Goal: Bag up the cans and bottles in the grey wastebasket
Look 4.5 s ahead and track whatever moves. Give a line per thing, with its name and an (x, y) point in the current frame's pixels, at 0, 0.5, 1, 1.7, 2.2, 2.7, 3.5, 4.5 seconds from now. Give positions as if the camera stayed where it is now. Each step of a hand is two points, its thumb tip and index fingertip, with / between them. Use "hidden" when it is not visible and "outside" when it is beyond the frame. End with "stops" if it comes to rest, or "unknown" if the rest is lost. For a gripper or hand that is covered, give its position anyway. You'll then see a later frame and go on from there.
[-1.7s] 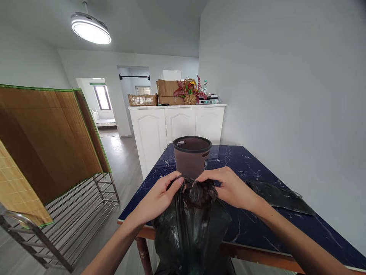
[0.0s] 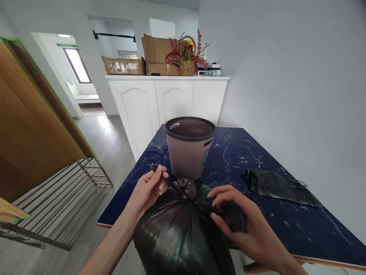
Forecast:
filled black trash bag: (184, 233) (189, 207) (291, 157) (253, 143) (254, 149) (249, 148) stops
empty black bin liner: (279, 187) (279, 187) (279, 187) (279, 187) (279, 187) (279, 187) (279, 187) (192, 198)
left hand: (164, 169)/(167, 171) (161, 163)/(172, 165) (157, 150)/(156, 159) (162, 149)/(161, 159) (164, 150)/(161, 160) (163, 150)/(161, 160) (165, 158)/(162, 170) (167, 189)/(173, 176)
right hand: (212, 217)/(214, 212) (220, 210)/(211, 216) (301, 134)/(302, 135) (263, 128)/(263, 128) (261, 131)/(262, 135) (263, 158)/(265, 152) (249, 194)/(240, 188) (209, 181)/(199, 181)

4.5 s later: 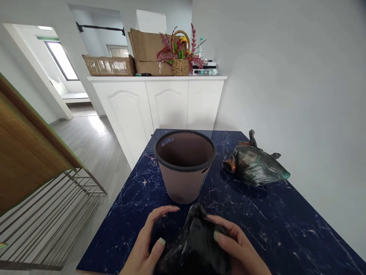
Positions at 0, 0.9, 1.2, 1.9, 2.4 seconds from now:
empty black bin liner: (193, 244) (72, 233) (82, 220) (84, 218) (93, 231)
right hand: (215, 232)/(201, 218) (123, 225)/(124, 230) (136, 212)/(141, 230) (132, 219)/(140, 229) (138, 231)/(142, 240)

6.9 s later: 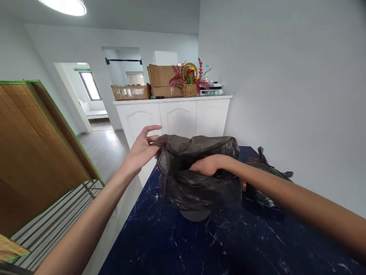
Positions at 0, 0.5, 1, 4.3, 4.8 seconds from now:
left hand: (168, 146)/(163, 128) (167, 150)/(162, 144) (168, 171)/(167, 163) (167, 202)/(163, 212) (167, 203)/(163, 212)
right hand: (196, 177)/(186, 179) (208, 181)/(202, 141) (221, 155)/(216, 148) unknown

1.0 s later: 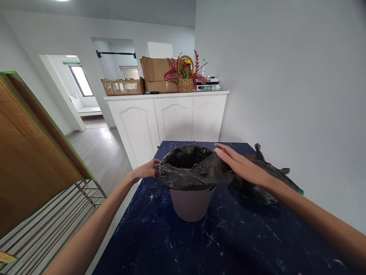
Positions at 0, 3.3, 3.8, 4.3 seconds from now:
empty black bin liner: (193, 167) hidden hidden (315, 198)
grey wastebasket: (192, 195) hidden hidden (312, 234)
left hand: (162, 171)/(161, 162) (161, 204)/(157, 214) (161, 205)/(157, 214) (169, 215)/(163, 224)

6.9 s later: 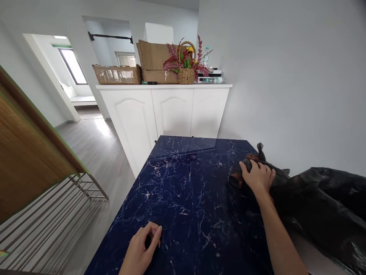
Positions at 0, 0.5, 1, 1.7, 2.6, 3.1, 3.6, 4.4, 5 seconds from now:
filled black trash bag: (257, 174) (230, 176) (219, 187) (205, 203) (201, 219) (202, 210) (195, 201) (194, 221) (188, 215)
left hand: (161, 228)/(159, 243) (163, 225)/(160, 239) (162, 227)/(159, 241) (163, 227)/(161, 241) (170, 187)/(172, 183) (179, 173)/(179, 175) (153, 160)/(147, 170) (152, 176)/(146, 182) (150, 182)/(153, 178)
right hand: (242, 162)/(250, 161) (199, 184)/(197, 175) (215, 163)/(215, 158) (206, 183)/(201, 186) (199, 188)/(197, 200) (211, 180)/(207, 188) (236, 167)/(229, 172) (219, 201)/(211, 196) (192, 265)/(193, 259)

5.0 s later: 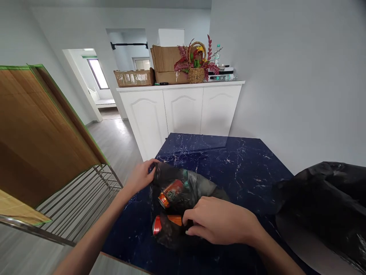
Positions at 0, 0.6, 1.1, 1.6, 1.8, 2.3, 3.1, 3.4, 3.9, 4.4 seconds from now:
filled black trash bag: (189, 197) (183, 207) (188, 200) (196, 194) (200, 196) (203, 193) (199, 193) (199, 195) (201, 199) (202, 195)
orange soda can: (171, 193) (171, 193) (171, 193) (176, 189) (182, 186) (165, 186) (147, 171) (150, 170) (153, 167) (153, 167)
orange soda can: (167, 224) (167, 224) (167, 224) (167, 224) (167, 224) (167, 224) (167, 224) (167, 224) (176, 190) (172, 194)
left hand: (158, 168)/(161, 166) (150, 185)/(153, 195) (165, 203)/(160, 200) (174, 200)/(173, 179) (183, 194)/(181, 174) (171, 196)/(166, 171) (151, 178)/(147, 167) (155, 175)/(152, 165) (159, 161)/(145, 147) (173, 204)/(177, 187)
right hand: (188, 233)/(191, 231) (185, 218)/(185, 229) (182, 230)/(186, 236) (184, 228)/(177, 216) (195, 226)/(185, 208) (199, 227)/(191, 210) (197, 221)/(189, 211) (194, 217)/(185, 207) (193, 201)/(182, 187) (187, 206)/(177, 181)

